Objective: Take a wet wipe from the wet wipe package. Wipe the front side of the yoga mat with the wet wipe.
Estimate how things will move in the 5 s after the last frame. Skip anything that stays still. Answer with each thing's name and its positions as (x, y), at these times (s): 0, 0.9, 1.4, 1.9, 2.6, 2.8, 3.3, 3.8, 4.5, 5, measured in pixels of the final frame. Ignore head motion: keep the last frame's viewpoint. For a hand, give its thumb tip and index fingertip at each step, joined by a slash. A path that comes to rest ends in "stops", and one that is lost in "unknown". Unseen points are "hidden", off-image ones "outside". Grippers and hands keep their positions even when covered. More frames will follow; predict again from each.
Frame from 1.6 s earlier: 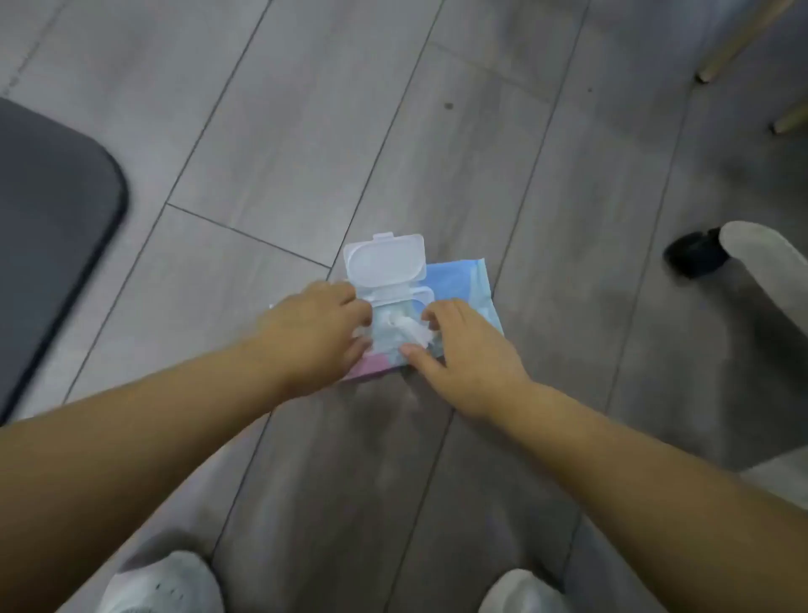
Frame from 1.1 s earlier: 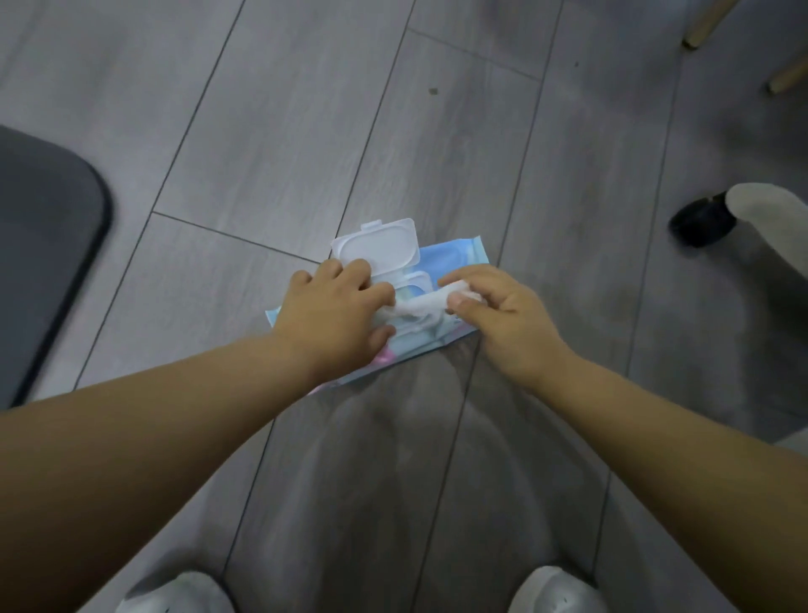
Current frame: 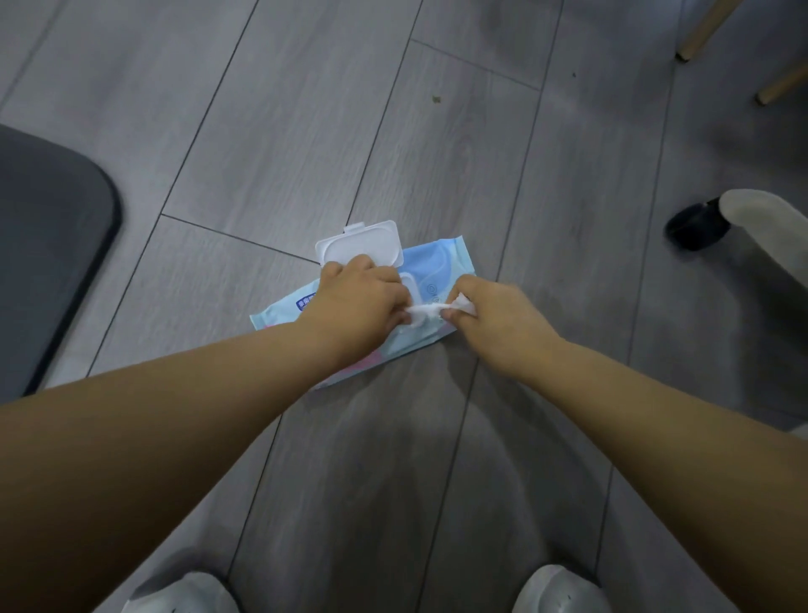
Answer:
white wet wipe: (448, 308) (472, 337) hidden hidden hidden hidden hidden hidden hidden hidden
blue and pink wet wipe package: (369, 313) (347, 317) (347, 317) (347, 317) (347, 317) (347, 317) (347, 317) hidden hidden hidden
left hand: (413, 307)/(409, 298) (350, 373)/(347, 339) unknown
right hand: (442, 301)/(454, 306) (469, 330)/(466, 336) unknown

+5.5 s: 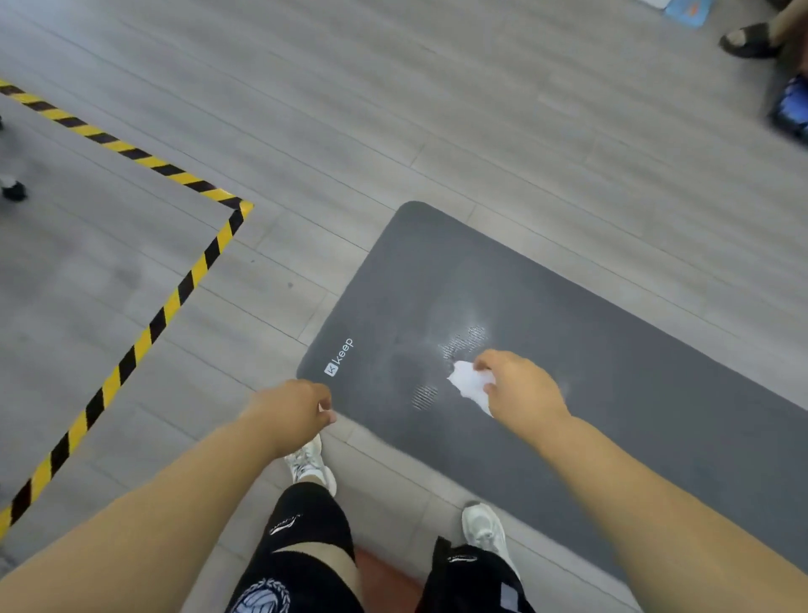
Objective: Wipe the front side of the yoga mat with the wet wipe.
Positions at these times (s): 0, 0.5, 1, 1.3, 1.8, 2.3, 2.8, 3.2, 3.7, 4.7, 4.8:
white wet wipe: (472, 384) (396, 342) (394, 353) (384, 313) (368, 296) (361, 296) (382, 277) (331, 315) (316, 362) (341, 376) (353, 346)
left hand: (336, 407)/(328, 403) (306, 354)/(301, 355) (342, 355)/(340, 349) (342, 334)/(339, 318) (336, 338)/(335, 328) (323, 339)/(324, 335) (321, 344)/(323, 335) (294, 346)/(296, 338) (294, 345)/(298, 332) (324, 343)/(326, 330) (322, 346)/(330, 331)
right hand: (492, 382)/(477, 366) (405, 341)/(399, 340) (401, 351)/(395, 349) (391, 316)/(386, 310) (367, 300)/(370, 291) (362, 301)/(359, 294) (383, 285)/(384, 279) (337, 330)/(329, 319) (318, 366)/(321, 370) (346, 379)/(348, 381) (352, 349)/(360, 353)

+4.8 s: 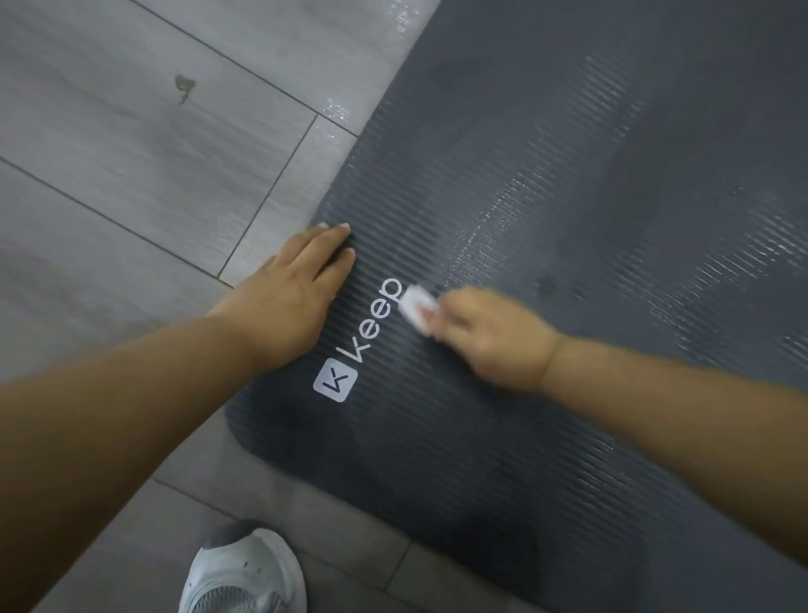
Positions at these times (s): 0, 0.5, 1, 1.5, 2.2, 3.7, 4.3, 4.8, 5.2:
white wet wipe: (419, 308) (510, 216) (539, 258) (482, 326) (515, 388) (717, 389) (738, 430) (724, 387) (659, 339)
left hand: (312, 300)/(333, 251) (353, 287)/(350, 236) (394, 291)/(407, 229) (431, 288)/(438, 226) (435, 315)/(440, 264) (491, 392)/(486, 352) (538, 390)/(552, 338) (573, 367)/(580, 314) (595, 325)/(615, 261)
right hand: (414, 317)/(443, 332) (510, 242)/(503, 212) (555, 270)/(542, 249) (513, 355)/(485, 324) (542, 407)/(516, 387) (720, 419)/(724, 371) (736, 463)/(734, 419) (734, 420)/(741, 377) (659, 387)/(651, 332)

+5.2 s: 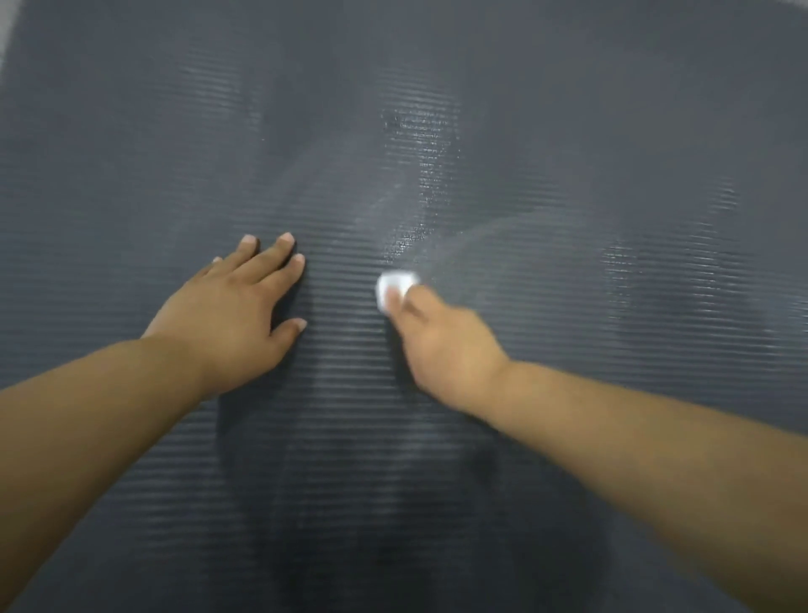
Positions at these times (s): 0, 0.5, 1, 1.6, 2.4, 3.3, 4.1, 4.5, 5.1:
white wet wipe: (396, 289) (518, 170) (545, 149) (561, 200) (429, 436) (688, 414) (573, 550) (756, 557) (624, 389)
left hand: (307, 311)/(300, 239) (305, 301)/(301, 237) (304, 299)/(300, 234) (316, 301)/(305, 237) (386, 363)/(381, 300) (437, 388)/(436, 321) (461, 404)/(469, 345) (463, 406)/(471, 346) (458, 414)/(469, 348)
right hand: (420, 335)/(389, 287) (510, 212)/(521, 170) (542, 179)/(549, 146) (558, 239)/(551, 196) (461, 464)/(429, 420) (683, 448)/(682, 399) (543, 578)/(554, 521) (752, 594)/(752, 558) (669, 441)/(628, 388)

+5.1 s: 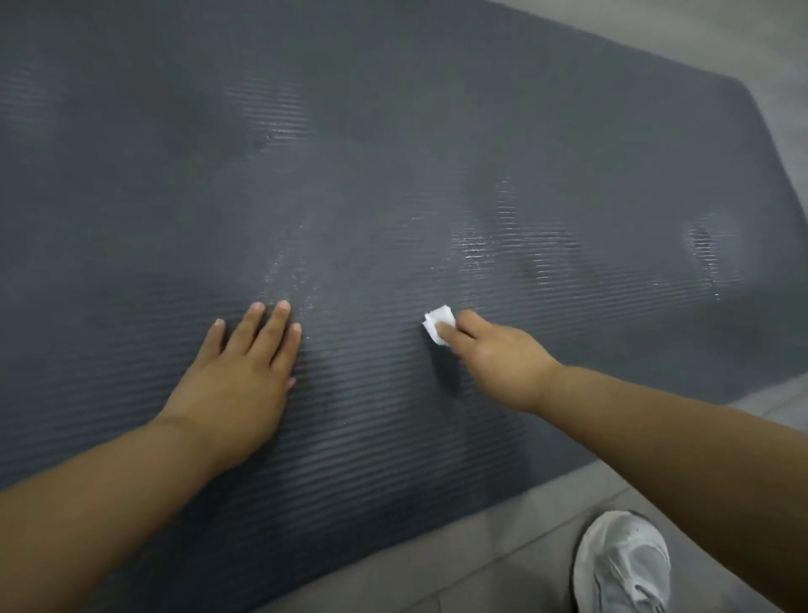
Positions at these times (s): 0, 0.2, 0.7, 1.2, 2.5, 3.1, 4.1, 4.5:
white wet wipe: (439, 324) (499, 261) (500, 289) (527, 373) (596, 536) (485, 296) (499, 245) (524, 252)
gray yoga mat: (398, 246) (398, 246) (398, 246) (398, 246) (556, 400) (487, 337) stops
left hand: (292, 375)/(292, 312) (269, 405)/(266, 348) (357, 543)/(377, 429) (291, 546)/(382, 480) outside (393, 371)/(365, 319) (384, 356)/(359, 337) (387, 361)/(354, 328)
right hand: (476, 355)/(442, 322) (503, 290)/(495, 252) (512, 318)/(497, 287) (534, 402)/(523, 361) (599, 580)/(564, 522) (484, 314)/(478, 313) (500, 272)/(485, 256) (529, 270)/(513, 239)

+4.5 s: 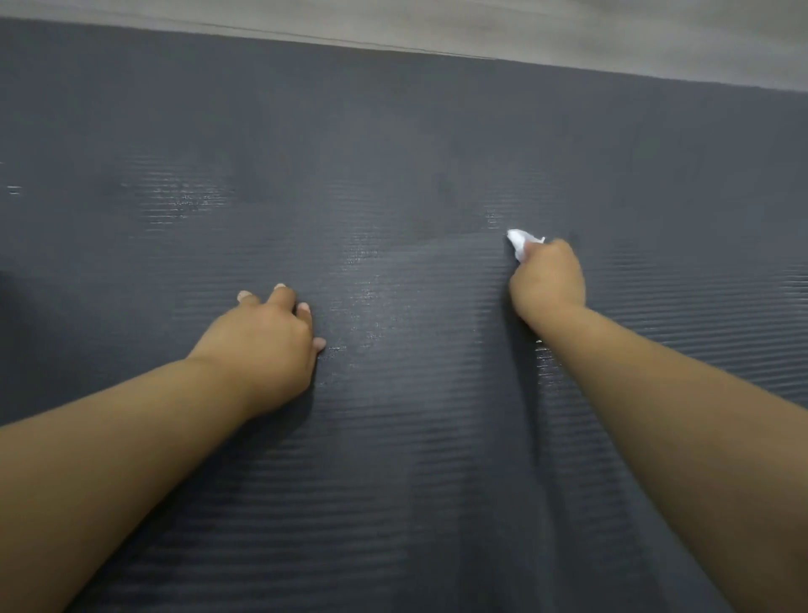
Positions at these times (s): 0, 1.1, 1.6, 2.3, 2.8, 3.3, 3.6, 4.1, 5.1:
white wet wipe: (523, 243) (557, 403) (411, 485) (541, 556) (452, 605) outside (741, 505) (758, 474) (581, 360)
gray yoga mat: (410, 284) (410, 284) (388, 330) (444, 321) (502, 324) stops
left hand: (319, 334)/(299, 301) (327, 415)/(323, 357) (283, 470)/(274, 429) (342, 511)/(330, 459) (343, 513)/(337, 455) (428, 441)/(402, 381) (440, 421)/(419, 359) (467, 398)/(446, 340) (435, 356)/(399, 300)
right hand: (529, 263)/(511, 229) (544, 437)/(539, 395) (411, 521)/(398, 470) (542, 585)/(527, 533) outside/(441, 574) outside (730, 523)/(721, 490) (756, 492)/(734, 478) (597, 392)/(572, 360)

